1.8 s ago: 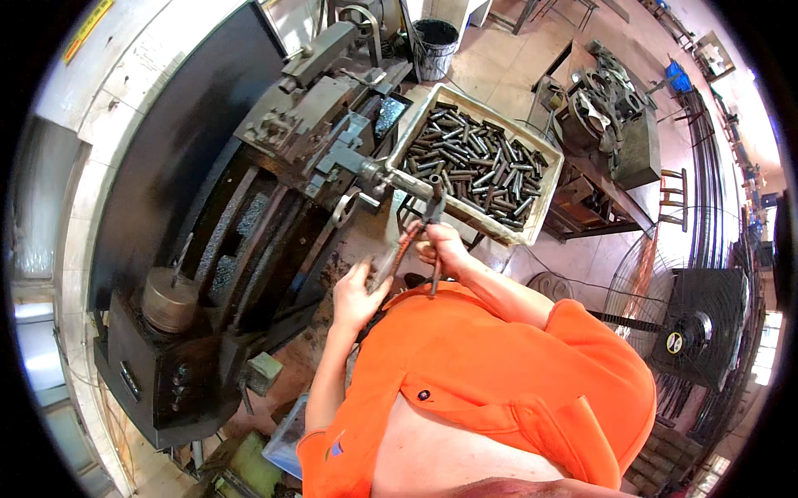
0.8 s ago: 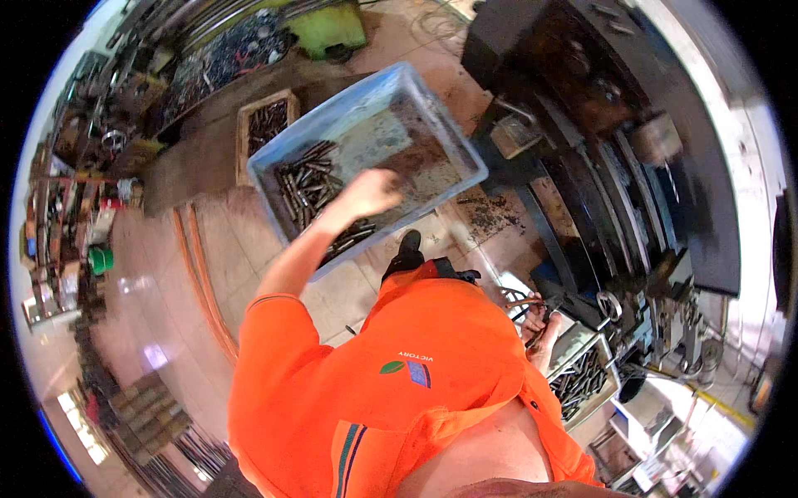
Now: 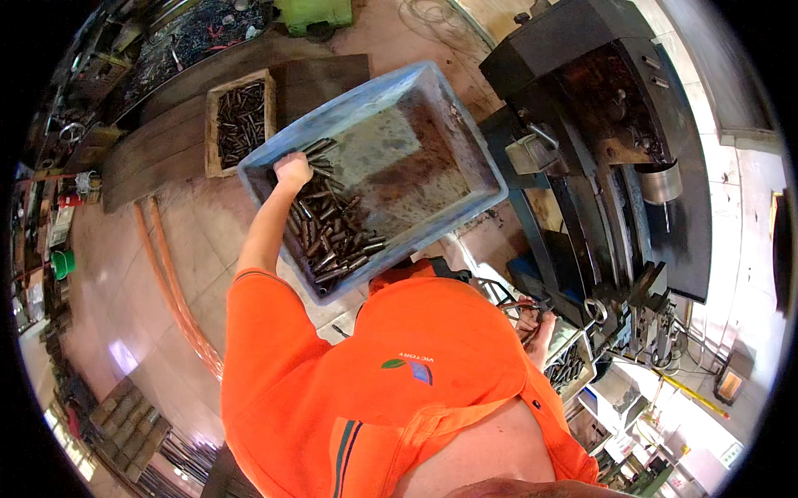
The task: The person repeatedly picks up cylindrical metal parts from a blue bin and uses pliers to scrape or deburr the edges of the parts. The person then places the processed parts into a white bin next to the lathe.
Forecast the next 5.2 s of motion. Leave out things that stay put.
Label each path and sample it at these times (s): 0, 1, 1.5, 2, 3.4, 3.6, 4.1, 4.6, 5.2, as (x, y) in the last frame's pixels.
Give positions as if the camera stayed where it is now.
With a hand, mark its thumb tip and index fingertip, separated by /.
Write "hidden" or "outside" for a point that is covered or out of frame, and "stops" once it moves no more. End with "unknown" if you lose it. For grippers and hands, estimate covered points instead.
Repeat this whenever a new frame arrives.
dark metal pliers: (526, 303) (532, 320) (562, 291) (574, 296) (621, 281) (637, 270) (646, 260) (649, 240) (646, 230)
cylindrical metal part: hidden hidden (422, 167) (594, 271) (633, 260) (652, 253) (659, 241) (658, 221) (655, 209)
left hand: (306, 166)/(301, 164) (316, 163)/(316, 160) (413, 174)/(410, 178) (592, 275)/(585, 263) (591, 270)/(594, 267) (607, 287)/(612, 274) (630, 288)/(622, 279) (633, 276)/(622, 267) (622, 270)/(621, 260)
right hand: (545, 309)/(530, 301) (544, 322)/(531, 320) (558, 295)/(549, 285) (566, 318)/(559, 303) (613, 279)/(613, 274) (628, 265)/(629, 262) (638, 256)/(635, 252) (638, 238)/(635, 240) (636, 230)/(636, 233)

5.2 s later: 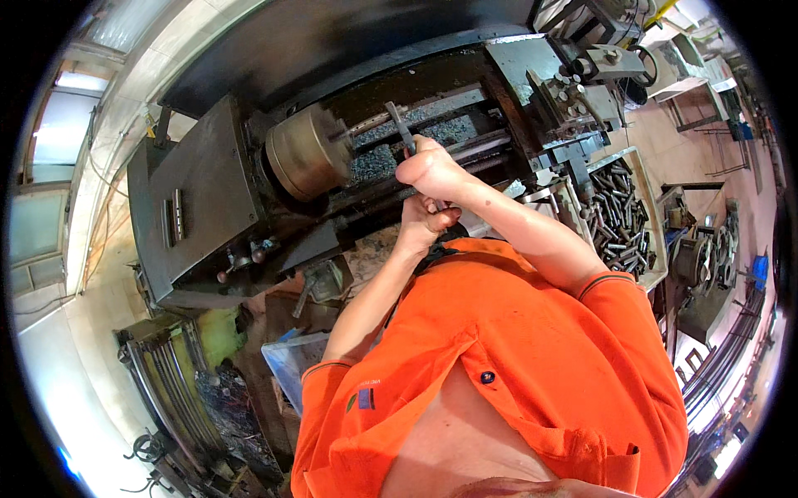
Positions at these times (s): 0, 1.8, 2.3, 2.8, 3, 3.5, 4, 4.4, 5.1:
dark metal pliers: (408, 141) (400, 141) (417, 133) (407, 136) (406, 137) (480, 137) (572, 226) (593, 269) (541, 268)
cylindrical metal part: (373, 122) (364, 123) (381, 116) (373, 118) (368, 121) (464, 94) (594, 216) hidden hidden
left hand: (462, 211)/(448, 208) (453, 204)/(449, 197) (462, 201)/(456, 196) (455, 203)/(448, 193) (459, 203)/(449, 198) (492, 217)/(473, 193) (527, 266)/(524, 211) (560, 302)/(560, 267) (463, 325)/(445, 306)
right hand: (408, 163)/(415, 156) (400, 161)/(405, 159) (409, 154)/(413, 160) (402, 157)/(407, 159) (403, 156)/(408, 160) (471, 157)/(463, 149) (561, 236)/(559, 205) (582, 262)/(579, 258) (549, 262)/(530, 268)

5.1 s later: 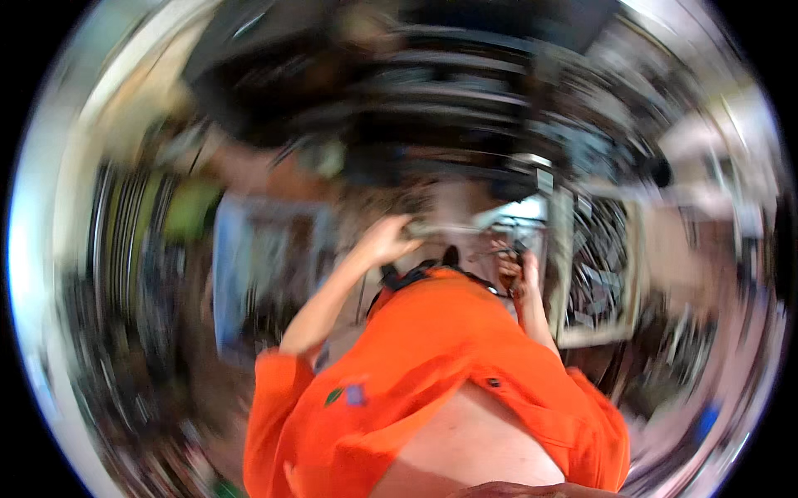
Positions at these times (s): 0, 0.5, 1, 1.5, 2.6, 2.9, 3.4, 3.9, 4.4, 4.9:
dark metal pliers: (512, 249) (447, 235) (450, 245) (448, 230) (475, 177) (483, 134) (490, 83) (458, 61) (449, 62) (449, 65)
cylindrical metal part: hidden hidden hidden (260, 267) (453, 155) (473, 104) (482, 51) (439, 38) (430, 39) (429, 42)
left hand: (416, 243)/(408, 222) (251, 315)/(246, 316) (262, 302)/(264, 301) (254, 270)/(258, 269) (423, 162)/(421, 162) (472, 203)/(467, 182) (480, 136)/(489, 128) (470, 113)/(472, 112) (461, 116)/(463, 111) (455, 123)/(459, 119)
right hand: (522, 246)/(502, 243) (461, 221)/(443, 228) (461, 233)/(443, 242) (452, 222)/(440, 227) (469, 201)/(471, 197) (469, 149)/(469, 147) (478, 95)/(478, 88) (445, 78)/(451, 80) (441, 82)/(448, 83) (437, 82)/(446, 83)

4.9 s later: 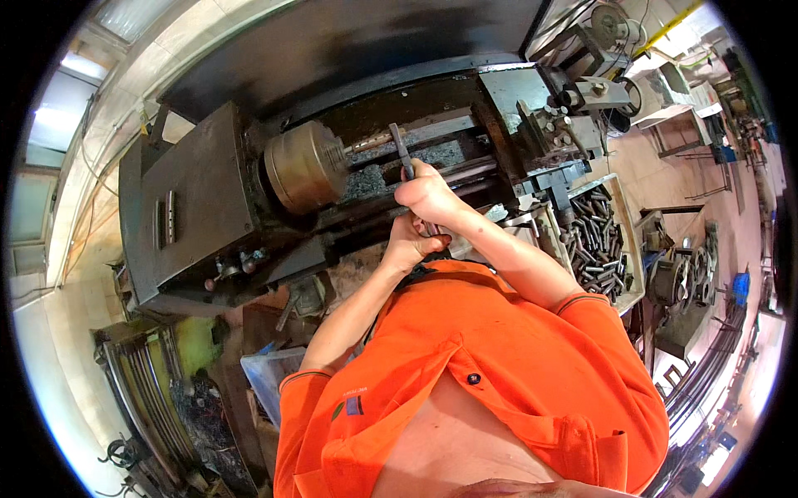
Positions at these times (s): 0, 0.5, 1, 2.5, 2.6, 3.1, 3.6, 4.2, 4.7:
dark metal pliers: (407, 163) (405, 163) (403, 160) (415, 154) (404, 159) (433, 150) (531, 216) (569, 290) (547, 287)
cylindrical metal part: (373, 142) (371, 140) (368, 140) (385, 133) (369, 140) (405, 127) (547, 203) hidden hidden
left hand: (445, 243)/(441, 222) (448, 238)/(441, 226) (447, 237)/(442, 223) (453, 228)/(441, 220) (450, 230)/(438, 220) (466, 231)/(456, 213) (492, 268)/(483, 216) (449, 293)/(439, 271) (453, 328)/(437, 310)
right hand: (403, 190)/(410, 183) (403, 187)/(411, 181) (403, 188)/(409, 183) (406, 180)/(408, 179) (399, 183)/(403, 181) (426, 174)/(428, 171) (518, 232)/(518, 204) (564, 291)/(557, 285) (547, 285)/(537, 283)

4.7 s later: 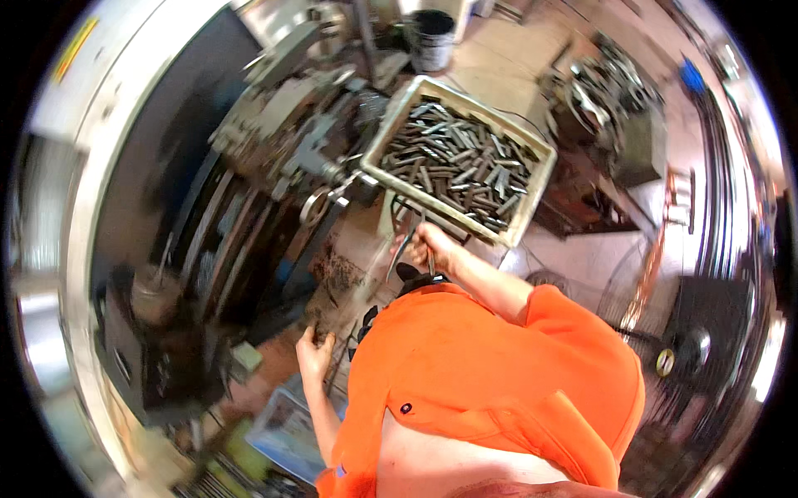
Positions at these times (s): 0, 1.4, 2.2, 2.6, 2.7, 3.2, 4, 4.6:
dark metal pliers: (418, 234) (361, 315) (324, 305) (290, 353) (293, 345) (297, 317) (244, 250) (220, 215)
cylindrical metal part: hidden hidden (305, 440) (256, 383) (257, 368) (266, 336) (217, 239) (196, 209)
left hand: (332, 331)/(317, 323) (331, 441)/(333, 439) (307, 448)/(310, 443) (260, 402)/(266, 395) (262, 386)/(265, 378) (270, 347)/(266, 340) (283, 308)/(273, 282) (253, 258)/(261, 233)
right hand: (416, 232)/(404, 238) (357, 302)/(360, 317) (321, 301)/(323, 310) (309, 358)/(306, 357) (312, 353)/(310, 350) (315, 331)/(317, 320) (248, 267)/(249, 260) (227, 232)/(227, 221)

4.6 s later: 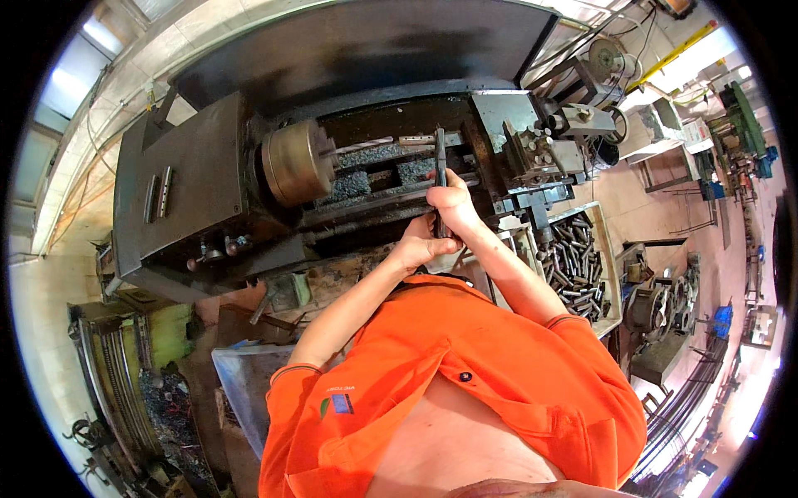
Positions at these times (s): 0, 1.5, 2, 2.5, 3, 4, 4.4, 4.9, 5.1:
dark metal pliers: (440, 172) (389, 172) (410, 168) (406, 166) (409, 164) (411, 167) (489, 239) (541, 316) (573, 310)
cylindrical metal part: (419, 139) (360, 148) (382, 146) (379, 144) (381, 141) (384, 140) (499, 203) hidden hidden
left hand: (457, 245)/(456, 220) (423, 247)/(416, 234) (434, 248)/(428, 232) (429, 244)/(426, 231) (437, 238)/(429, 232) (435, 236)/(428, 232) (459, 297)/(459, 259) (435, 298)/(430, 275) (400, 312)/(391, 296)
right hand: (433, 192)/(430, 178) (387, 197)/(393, 188) (401, 194)/(404, 187) (397, 192)/(402, 188) (397, 187)/(401, 186) (403, 188)/(408, 175) (471, 253)/(476, 235) (537, 318)/(531, 311) (576, 309)/(569, 303)

